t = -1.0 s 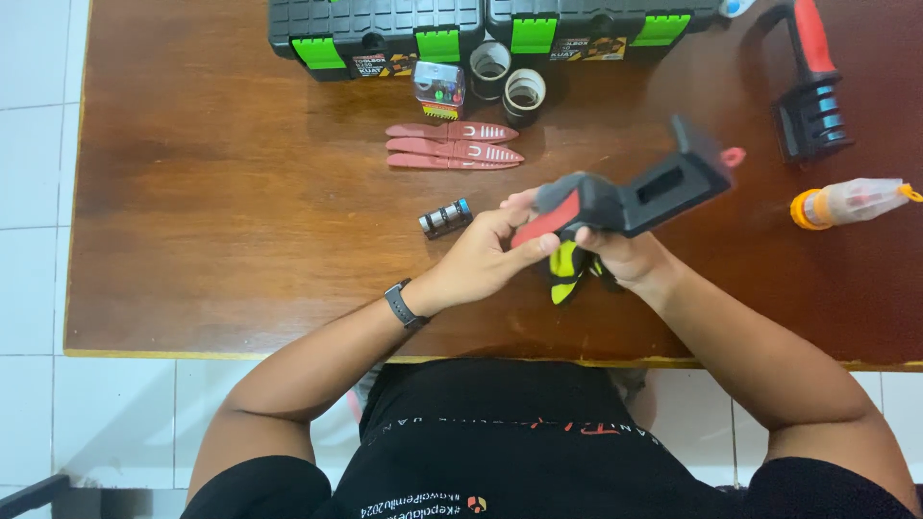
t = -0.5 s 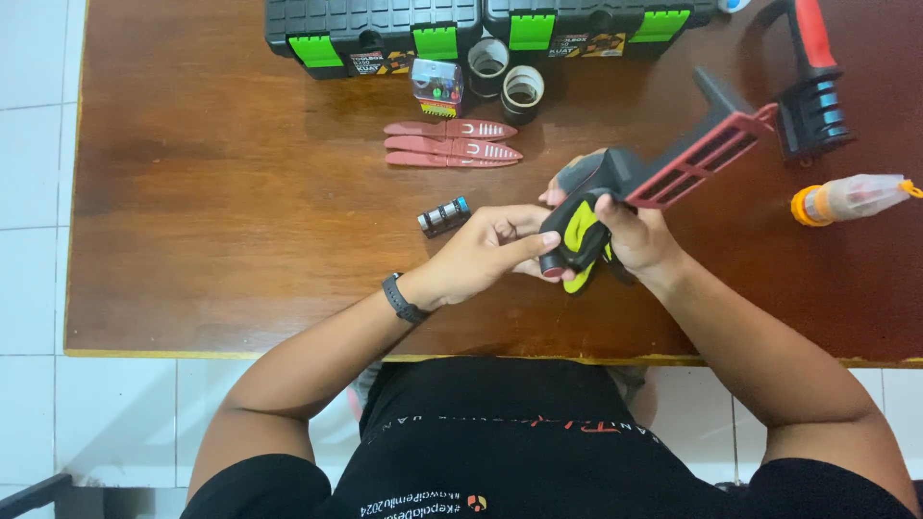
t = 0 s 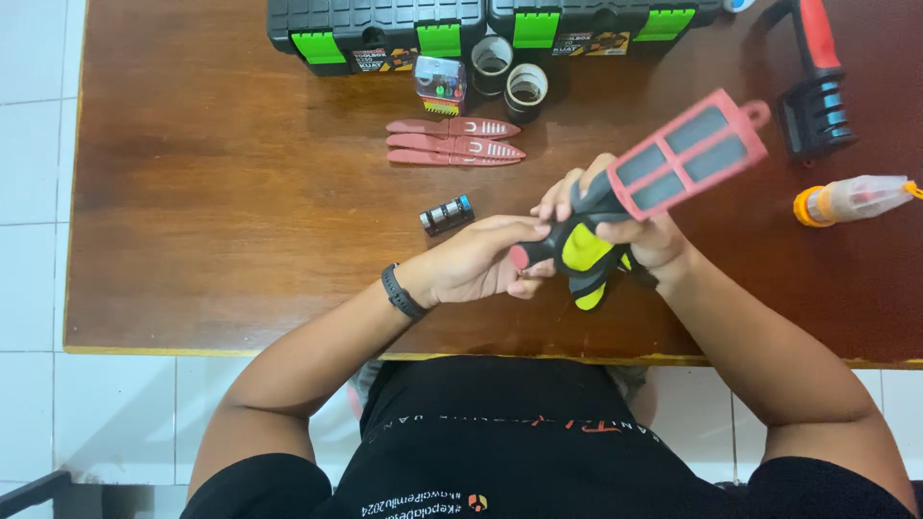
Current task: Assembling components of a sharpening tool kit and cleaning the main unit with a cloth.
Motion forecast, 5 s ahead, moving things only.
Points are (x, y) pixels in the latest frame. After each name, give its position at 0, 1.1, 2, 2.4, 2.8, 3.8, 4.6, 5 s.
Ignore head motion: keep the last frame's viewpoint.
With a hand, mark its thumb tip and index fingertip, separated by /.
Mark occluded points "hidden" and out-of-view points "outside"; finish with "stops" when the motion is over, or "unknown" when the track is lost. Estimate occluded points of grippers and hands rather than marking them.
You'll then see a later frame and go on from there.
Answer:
red and black knife sharpener body with empty slot: (635, 190) (640, 129) (519, 171) (485, 204) (472, 201) (514, 156) (465, 135) (445, 125)
grey and yellow cleaning cloth: (588, 251) (597, 236) (594, 246) (584, 258) (578, 276) (619, 227) (617, 191) (582, 221)
left hand: (540, 225)/(553, 241) (542, 227)/(558, 242) (456, 165)/(462, 135) (452, 154)/(463, 154) (447, 144)/(461, 150) (472, 159)/(484, 216) (420, 140)/(455, 189) (405, 129)/(440, 174)
right hand: (600, 233)/(587, 201) (607, 217)/(581, 207) (567, 260)/(569, 231) (568, 289)/(557, 252) (560, 298)/(529, 268) (661, 179)/(607, 220) (599, 165)/(595, 172) (540, 221)/(547, 202)

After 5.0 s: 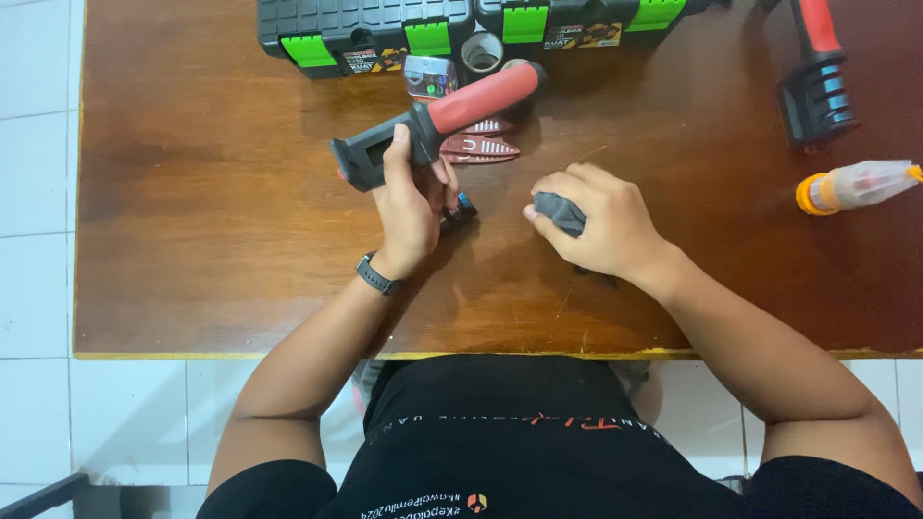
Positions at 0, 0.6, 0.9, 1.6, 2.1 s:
red and black knife sharpener body with empty slot: (433, 123) (475, 140) (496, 154) (486, 140) (501, 178)
grey and yellow cleaning cloth: (564, 216) (537, 252) (536, 265) stops
black and silver sharpening insert with blue end: (457, 215) (487, 237) (503, 253) (535, 235) (559, 199)
left hand: (393, 129)/(430, 172) (432, 143)/(463, 198) (452, 155)/(481, 209) (458, 142)/(489, 159) (511, 177)/(531, 159)
right hand: (533, 216)/(539, 197) (516, 271)/(499, 214) (514, 273)/(513, 236) (523, 258)/(522, 216) (550, 211)/(568, 172)

